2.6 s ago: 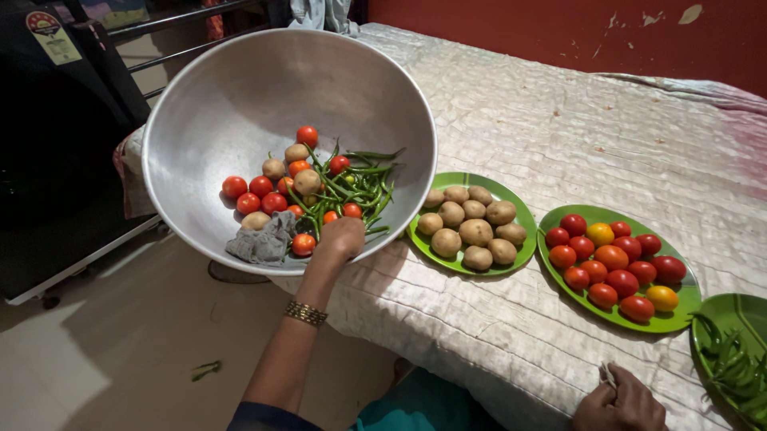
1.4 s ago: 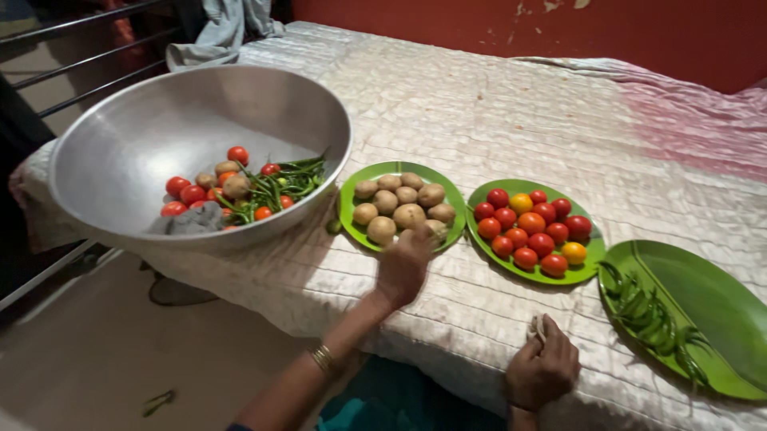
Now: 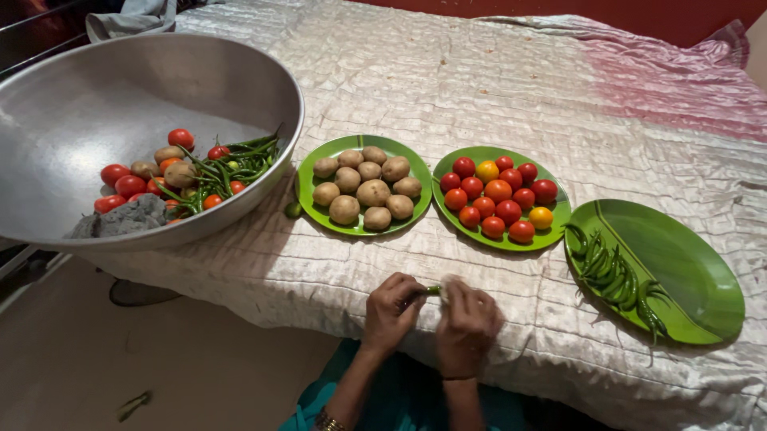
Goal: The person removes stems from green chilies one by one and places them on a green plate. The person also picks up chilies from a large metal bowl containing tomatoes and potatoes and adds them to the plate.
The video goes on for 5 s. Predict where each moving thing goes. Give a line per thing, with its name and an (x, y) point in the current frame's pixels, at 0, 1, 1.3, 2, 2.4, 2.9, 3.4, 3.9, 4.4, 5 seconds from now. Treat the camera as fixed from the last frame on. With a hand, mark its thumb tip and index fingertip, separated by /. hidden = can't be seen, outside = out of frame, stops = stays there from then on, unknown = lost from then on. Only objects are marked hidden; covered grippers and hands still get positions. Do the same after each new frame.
small off-white cloth: (448, 289) (474, 312) (482, 329) (479, 388) (462, 392) (545, 279) (566, 333) (527, 346) (511, 356) (521, 366)
curved green chili: (431, 290) (467, 294) (472, 316) (474, 376) (467, 371) (496, 379) (539, 392) (516, 397) (505, 398) (493, 399)
left hand: (422, 299)/(422, 291) (444, 341)/(436, 342) (445, 359)/(445, 360) outside/(452, 427) (444, 424)/(446, 422) (507, 307)/(510, 300) (515, 397)/(516, 389) (479, 404)/(486, 391) (481, 397)/(481, 387) (457, 389)/(462, 382)
right hand: (444, 304)/(448, 282) (464, 310)/(477, 303) (471, 329)/(486, 320) (478, 388)/(497, 373) (464, 400)/(484, 378) (537, 287)/(557, 265) (580, 319)/(582, 305) (567, 328)/(561, 304) (557, 331)/(560, 303) (595, 342)/(575, 331)

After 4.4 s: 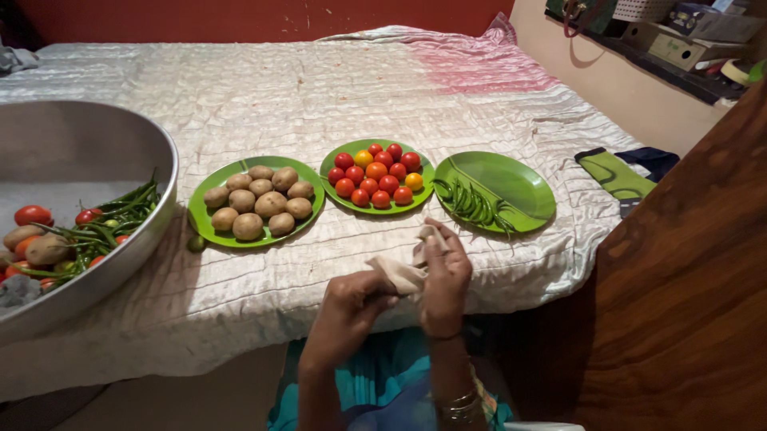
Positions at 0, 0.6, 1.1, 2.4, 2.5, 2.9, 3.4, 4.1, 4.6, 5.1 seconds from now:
small off-white cloth: (407, 269) (417, 273) (396, 280) (278, 318) (275, 321) (347, 287) (403, 269) (404, 274) (414, 285) (425, 272)
curved green chili: (408, 293) (401, 299) (362, 243) (242, 260) (239, 260) (307, 241) (407, 250) (410, 251) (409, 276) (427, 297)
left hand: (393, 301)/(391, 294) (376, 304)/(377, 297) (341, 261)/(344, 257) (225, 289)/(238, 291) (222, 290)/(234, 293) (291, 262)/(297, 266) (399, 298)/(396, 292) (395, 298)/(390, 292) (387, 290)/(385, 281) (408, 320)/(400, 317)
right hand: (429, 238)/(426, 220) (453, 235)/(441, 235) (431, 247)/(423, 238) (276, 342)/(268, 300) (274, 347)/(265, 308) (358, 269)/(338, 269) (414, 253)/(405, 245) (401, 257)/(402, 245) (418, 253)/(417, 243) (432, 253)/(430, 236)

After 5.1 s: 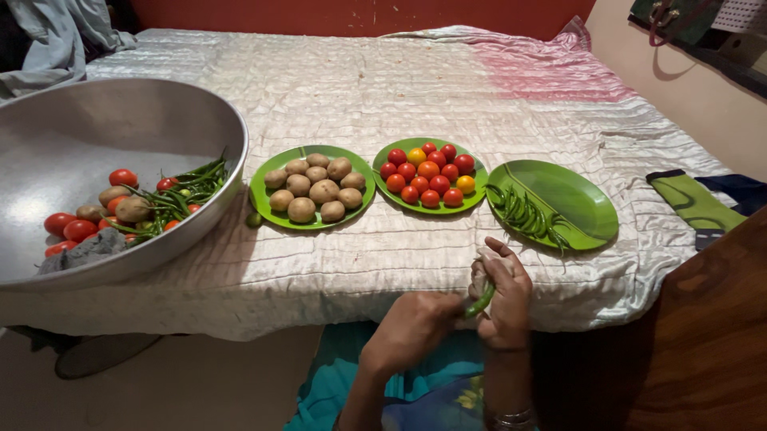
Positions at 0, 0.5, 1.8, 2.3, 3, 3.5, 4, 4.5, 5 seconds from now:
small off-white cloth: (479, 275) (468, 265) (475, 262) (473, 267) (474, 270) (479, 271) (486, 267) (487, 282) (484, 276)
curved green chili: (482, 299) (475, 256) (484, 256) (477, 247) (482, 252) (480, 255) (491, 269) (488, 305) (482, 297)
left hand: (459, 320)/(451, 315) (448, 296)/(451, 294) (460, 300)/(461, 293) (453, 283)/(450, 276) (459, 289)/(453, 293) (457, 289)/(454, 289) (458, 299)/(459, 295) (451, 321)/(457, 317) (464, 323)/(463, 314)
right hand: (488, 257)/(488, 239) (460, 257)/(471, 238) (470, 254)/(474, 239) (461, 257)/(463, 241) (465, 259)/(464, 248) (463, 266)/(479, 237) (476, 259)/(486, 240) (496, 260)/(487, 253) (485, 261)/(483, 247)

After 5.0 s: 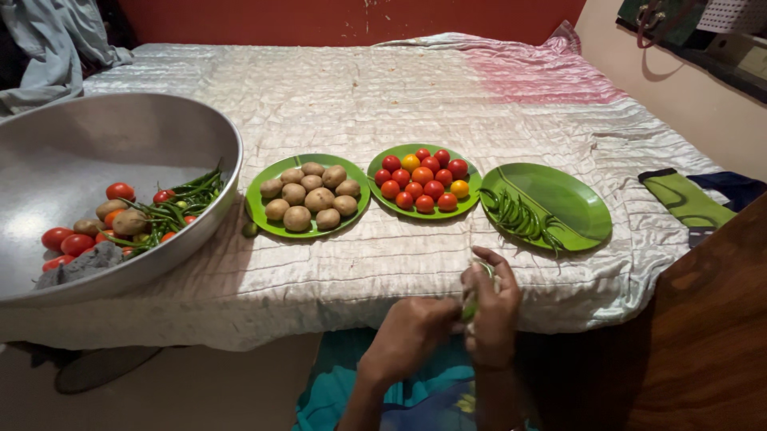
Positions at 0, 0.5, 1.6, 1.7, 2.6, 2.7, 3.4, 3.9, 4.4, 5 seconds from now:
small off-white cloth: (475, 280) (464, 281) (576, 228) (569, 233) (404, 244) stops
curved green chili: (472, 302) (467, 263) (561, 227) (558, 231) (547, 223) stops
left hand: (455, 329)/(453, 319) (449, 302)/(439, 304) (412, 297)/(408, 283) (412, 296)/(407, 282) (223, 151)/(210, 136) (181, 154)/(162, 139) (196, 259)/(198, 258) (187, 246)/(187, 233) (156, 230)/(157, 202) (191, 237)/(207, 225)
right hand: (475, 265)/(473, 251) (450, 269)/(457, 250) (573, 226)/(578, 223) (574, 232)/(572, 228) (392, 244)/(398, 242) stops

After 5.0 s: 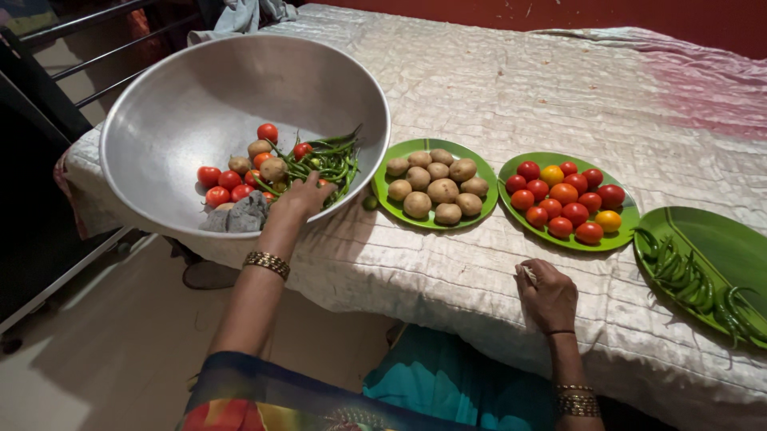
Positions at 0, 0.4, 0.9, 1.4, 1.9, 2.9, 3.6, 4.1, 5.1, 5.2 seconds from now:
small off-white cloth: (527, 274) (526, 275) (526, 275) (527, 276) (527, 275) (527, 273) (546, 274) (570, 275) (578, 315) (589, 321)
long green chili: hidden hidden hidden hidden hidden hidden (330, 116) (541, 267) (554, 328) (556, 341)
short green chili: hidden hidden hidden (299, 132) (317, 145) hidden hidden hidden hidden hidden
left hand: (318, 199)/(333, 191) (322, 190)/(318, 189) (306, 205)/(301, 201) (315, 142)/(316, 155) (322, 164)/(327, 154) (319, 174)/(317, 166) (315, 134)/(311, 141) (518, 270)/(517, 266) (533, 342)/(529, 338) (540, 354)/(538, 352)
right hand: (515, 268)/(523, 268) (515, 269)/(523, 269) (516, 269)/(524, 268) (517, 269)/(524, 269) (517, 269)/(524, 269) (518, 269)/(525, 269) (543, 258)/(539, 255) (575, 265)/(584, 257) (588, 301)/(579, 290) (604, 307)/(591, 296)

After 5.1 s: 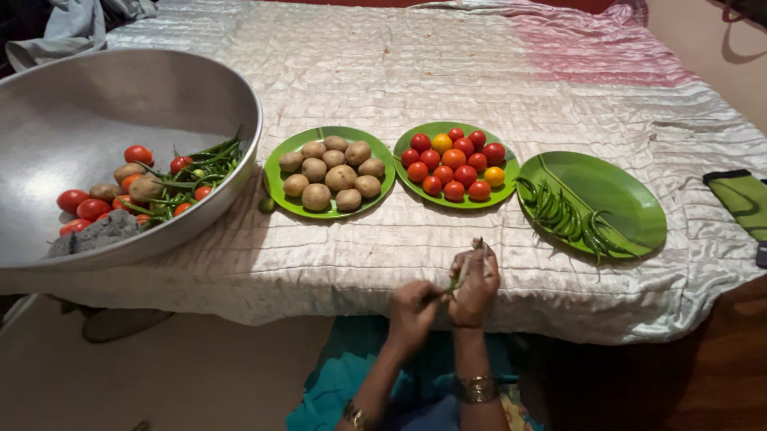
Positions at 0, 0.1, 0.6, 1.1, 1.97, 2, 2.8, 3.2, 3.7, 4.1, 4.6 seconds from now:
small off-white cloth: (475, 266) (484, 268) (513, 278) (413, 287) (506, 281) (510, 282) (421, 279) (461, 282) (475, 280) (422, 285) (482, 278)
long green chili: (457, 283) (460, 294) (481, 305) (434, 248) (481, 313) (482, 312) (440, 262) (479, 261) (467, 308) (435, 248) (473, 313)
left hand: (442, 300)/(437, 297) (449, 309)/(447, 308) (457, 320)/(459, 321) (421, 298)/(427, 284) (464, 331)/(455, 328) (463, 331)/(454, 328) (417, 299)/(429, 308) (452, 317)/(448, 336) (456, 314)/(448, 333) (421, 297)/(432, 294) (464, 327)/(452, 341)
right hand: (480, 251)/(472, 243) (492, 253)/(482, 246) (536, 257)/(525, 253) (411, 272)/(415, 252) (525, 260)/(510, 253) (529, 260)/(514, 253) (422, 273)/(418, 258) (465, 263)/(457, 261) (486, 258)/(471, 259) (422, 277)/(416, 274) (498, 258)/(486, 259)

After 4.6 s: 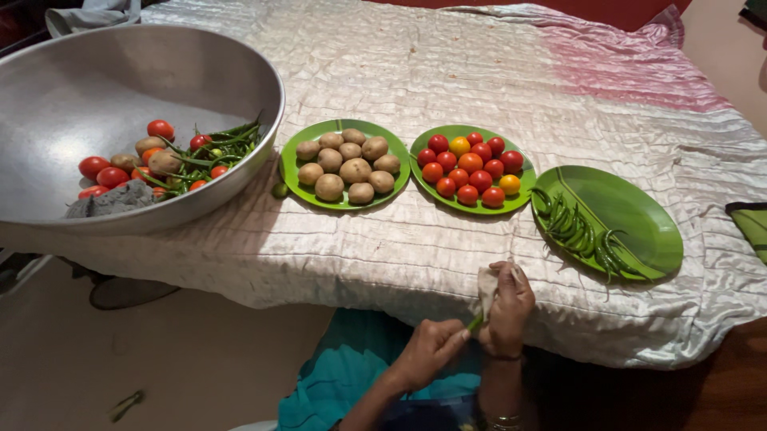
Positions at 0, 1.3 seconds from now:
small off-white cloth: (488, 287) (434, 285)
long green chili: (476, 321) (439, 258)
left hand: (466, 334)/(452, 347) (435, 313)/(438, 307)
right hand: (506, 268)/(494, 269) (428, 285)/(429, 285)

